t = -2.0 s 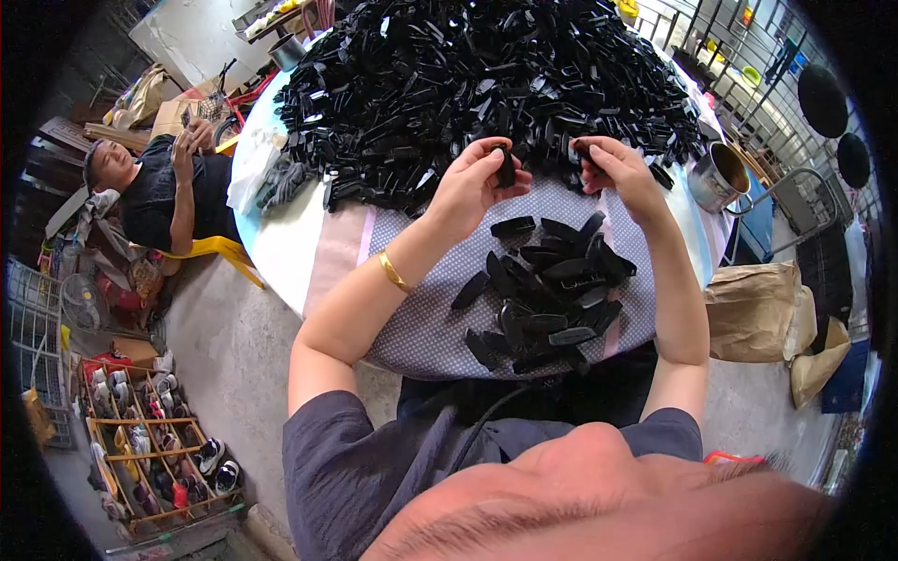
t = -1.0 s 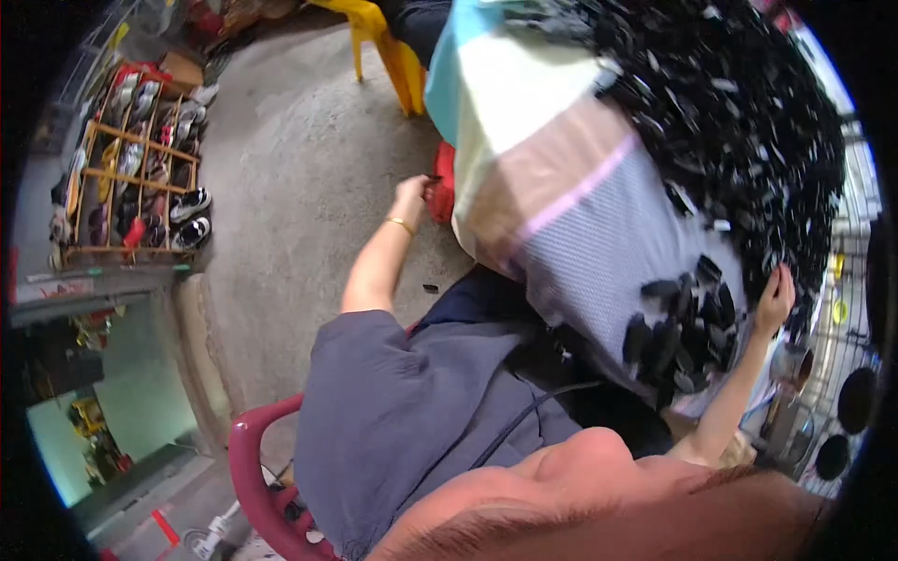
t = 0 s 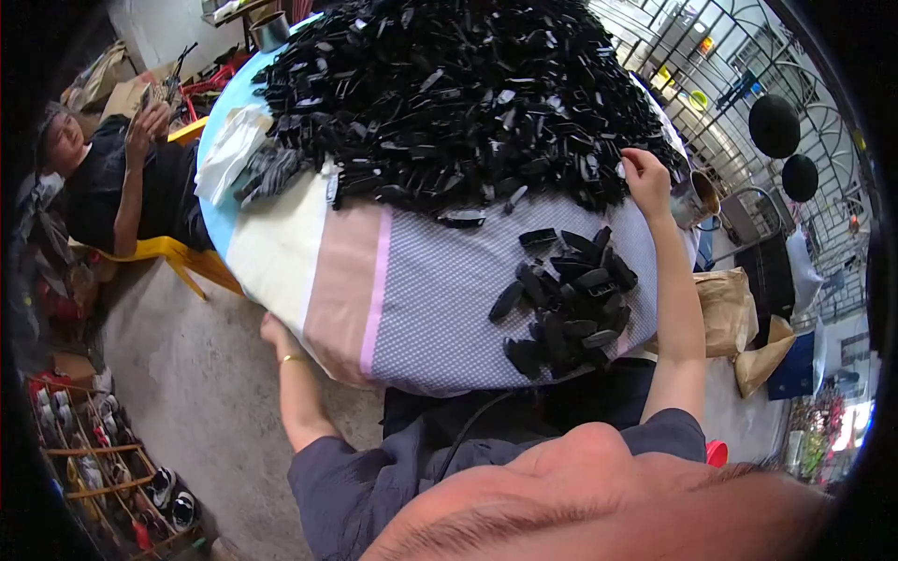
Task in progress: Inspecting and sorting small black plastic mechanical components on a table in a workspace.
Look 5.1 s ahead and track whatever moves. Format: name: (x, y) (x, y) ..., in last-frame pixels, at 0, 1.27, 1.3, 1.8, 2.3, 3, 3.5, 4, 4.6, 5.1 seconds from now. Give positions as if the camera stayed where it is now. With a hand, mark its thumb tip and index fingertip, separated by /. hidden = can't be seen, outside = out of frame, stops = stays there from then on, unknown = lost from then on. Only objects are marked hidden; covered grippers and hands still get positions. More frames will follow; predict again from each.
black plastic clip: hidden (551, 185) (550, 185) (559, 179) (563, 183) (570, 191) hidden hidden hidden hidden
left hand: (253, 312)/(260, 311) (542, 174)/(548, 166) (541, 174)/(547, 166) (547, 180)/(549, 160) (548, 171)/(552, 155) (557, 181)/(565, 166) (585, 305)/(592, 279) (566, 196)/(587, 177) (554, 209)/(570, 196) (557, 210)/(584, 195)
right hand: (626, 160)/(625, 154) (563, 199)/(564, 178) (562, 198)/(562, 179) (567, 199)/(566, 173) (564, 198)/(570, 173) (559, 212)/(561, 185) (587, 177)/(591, 163) (612, 165)/(605, 153) (601, 102)/(620, 88) (559, 88)/(572, 73)

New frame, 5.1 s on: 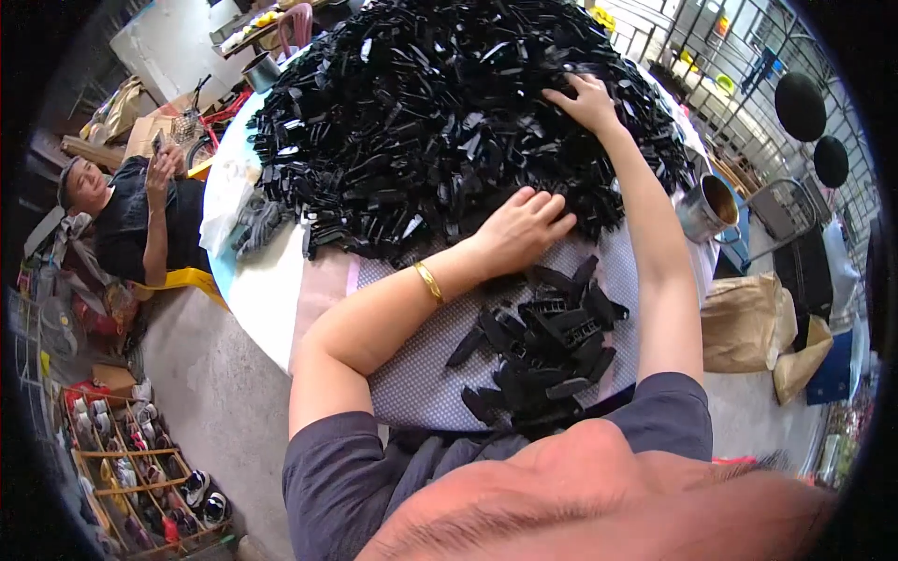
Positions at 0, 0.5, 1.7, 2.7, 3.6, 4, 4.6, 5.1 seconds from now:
black plastic clip: hidden hidden (557, 198) (560, 198) (558, 318) hidden hidden hidden
black plastic clip: hidden hidden hidden hidden hidden (553, 230) (556, 201) (558, 201)
left hand: (541, 238)/(570, 218) (545, 235)/(564, 224) (545, 198)/(548, 181) (547, 195)/(553, 175) (572, 308)/(575, 291) (548, 244)/(560, 223) (556, 214)/(561, 194) (551, 213)/(550, 189)
right hand: (545, 95)/(560, 75) (585, 162)/(595, 135) (579, 196)/(559, 191) (570, 203)/(568, 197) (615, 176)/(617, 169) (601, 179)/(610, 171) (573, 202)/(564, 193) (572, 199)/(557, 203)

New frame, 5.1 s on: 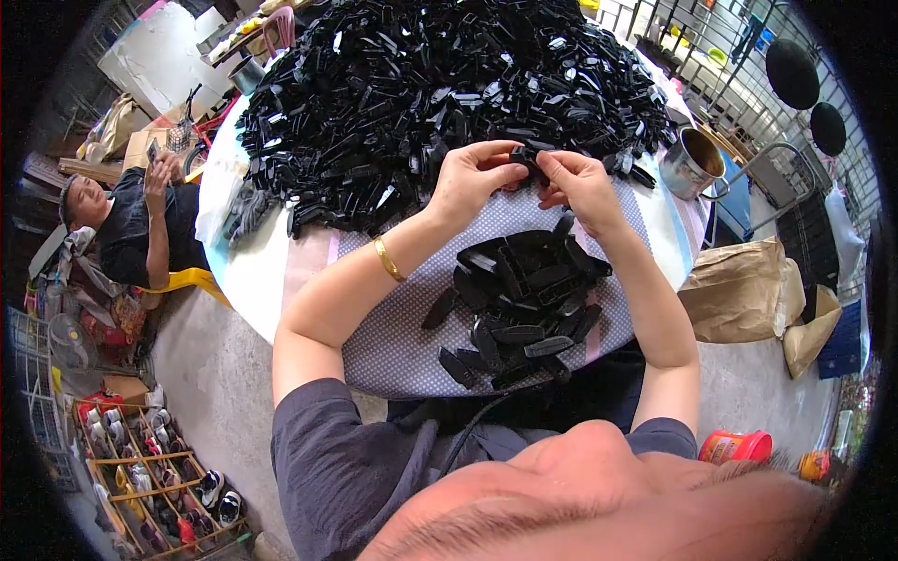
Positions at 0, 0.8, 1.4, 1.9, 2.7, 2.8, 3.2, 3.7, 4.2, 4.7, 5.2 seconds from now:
black plastic clip: hidden hidden hidden hidden (536, 157) (533, 159) (538, 171) (533, 162) (533, 173) (571, 272) hidden
left hand: (520, 171)/(519, 150) (518, 160)/(524, 145) (533, 181)/(544, 165) (524, 194)/(520, 174) (526, 166)/(527, 147) (524, 165)/(527, 145) (527, 170)/(530, 146) (513, 147)/(523, 132) (517, 159)/(533, 146) (565, 283)/(575, 258) (492, 200)/(508, 182)
right hand: (540, 156)/(529, 163) (533, 165)/(534, 157) (557, 159)/(548, 151) (592, 146)/(591, 130) (549, 154)/(542, 142) (551, 153)/(542, 144) (543, 163)/(536, 164) (524, 178)/(523, 178) (521, 192)/(526, 188) (595, 154)/(596, 130) (578, 160)/(574, 146)

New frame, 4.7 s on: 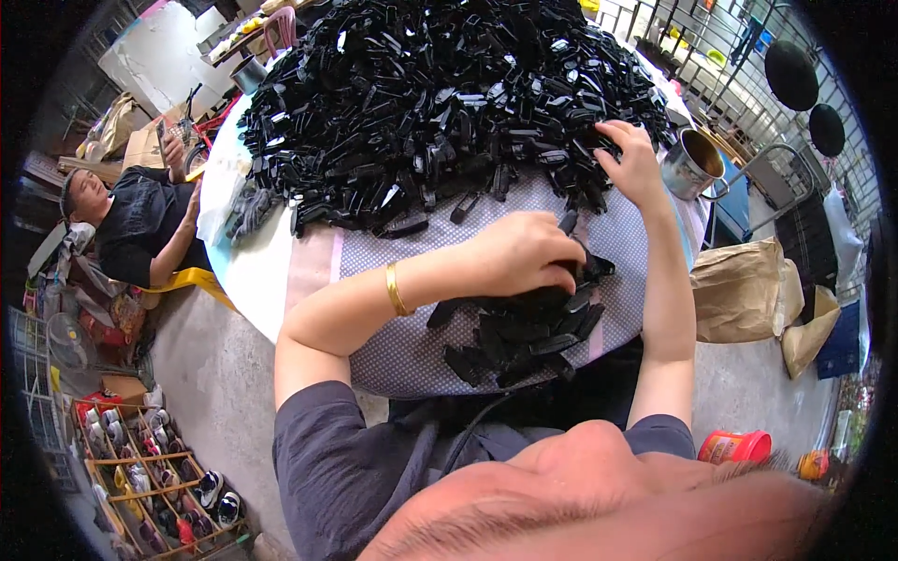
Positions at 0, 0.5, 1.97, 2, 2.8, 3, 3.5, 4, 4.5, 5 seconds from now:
black plastic clip: hidden hidden (528, 171) (528, 170) (531, 161) (536, 171) (523, 176) (539, 222) hidden hidden
left hand: (566, 281)/(576, 257) (493, 200)/(509, 182) (510, 173)/(526, 157) (508, 172)/(524, 156) (505, 147)/(518, 134) (515, 161)/(530, 147) (538, 190)/(545, 143) (549, 235)/(551, 214) (567, 234)/(551, 222) (534, 183)/(535, 172)
right hand: (595, 154)/(596, 131) (578, 160)/(574, 147) (554, 156)/(545, 151) (551, 157)/(543, 154) (556, 150)/(532, 168) (528, 185)/(523, 179) (581, 142)/(572, 148) (576, 172)/(589, 159) (578, 175)/(584, 163) (537, 173)/(528, 165)

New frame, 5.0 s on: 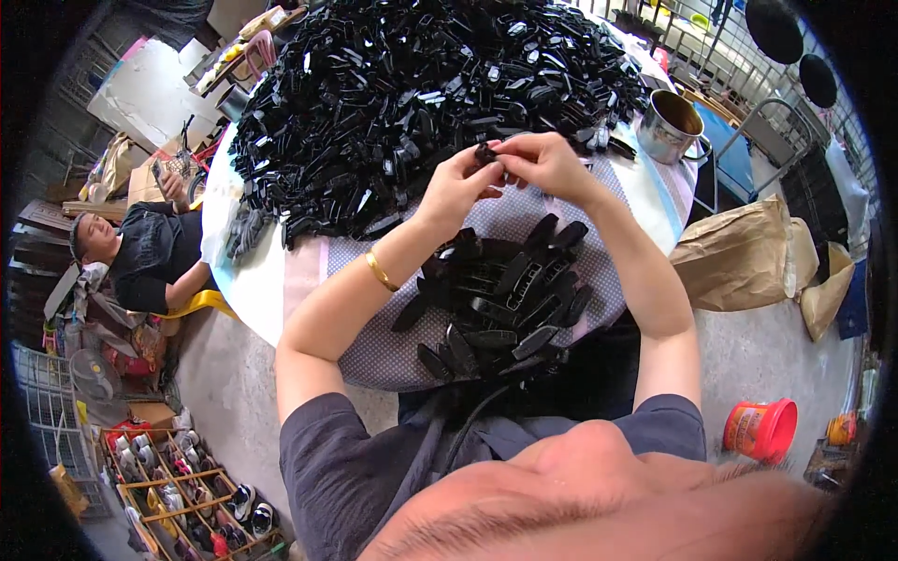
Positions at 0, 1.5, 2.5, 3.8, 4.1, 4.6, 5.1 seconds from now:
left hand: (500, 167)/(503, 156) (483, 166)/(482, 147) (507, 192)/(515, 167) (496, 170)/(497, 147) (491, 165)/(493, 141) (481, 149)/(487, 131) (468, 142)/(485, 128)
right hand: (502, 157)/(494, 151) (497, 162)/(493, 149) (535, 128)/(537, 119) (511, 140)/(501, 132) (505, 140)/(501, 149) (498, 149)/(502, 146) (491, 177)/(492, 164)

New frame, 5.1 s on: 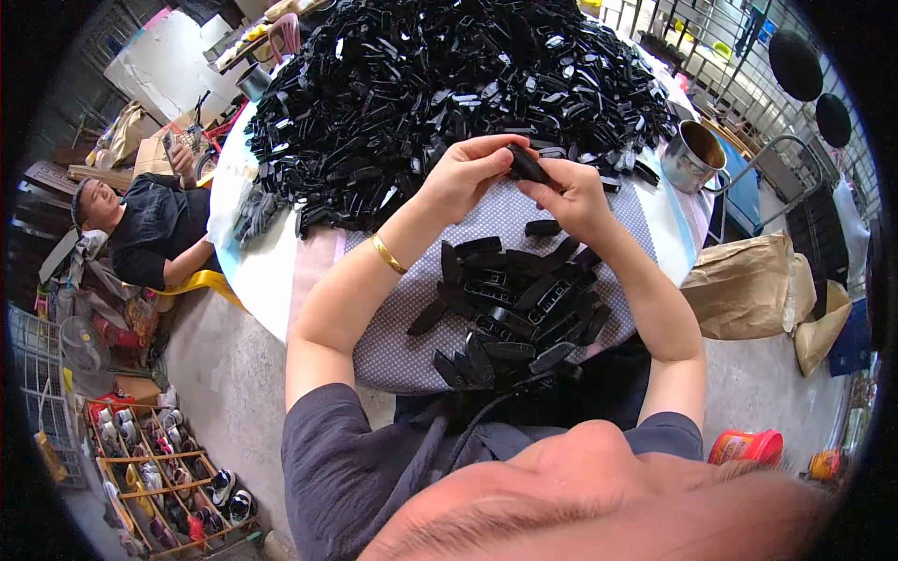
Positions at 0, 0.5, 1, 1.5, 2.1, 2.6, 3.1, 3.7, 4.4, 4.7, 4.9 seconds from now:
black plastic clip: (528, 165) (510, 161) hidden hidden hidden hidden hidden hidden hidden hidden hidden
black plastic clip: hidden hidden hidden (504, 158) (519, 162) (518, 157) (513, 146) (524, 160) hidden hidden hidden
left hand: (504, 151)/(522, 139) (487, 138)/(512, 149) (533, 188)/(531, 191) (519, 171)/(506, 149) (521, 175)/(520, 156) (507, 166)/(511, 140) (491, 139)/(498, 125) (504, 156)/(519, 141) (539, 303)/(552, 277) (465, 199)/(460, 187) (456, 196)/(449, 183)
right hand: (522, 188)/(524, 175) (547, 216)/(546, 197) (542, 180)/(541, 191) (537, 148)/(541, 137) (545, 146)/(535, 129) (530, 153)/(521, 150) (519, 162)/(522, 143) (512, 182)/(513, 176) (487, 213)/(460, 199) (497, 213)/(480, 191) (503, 190)/(501, 176)

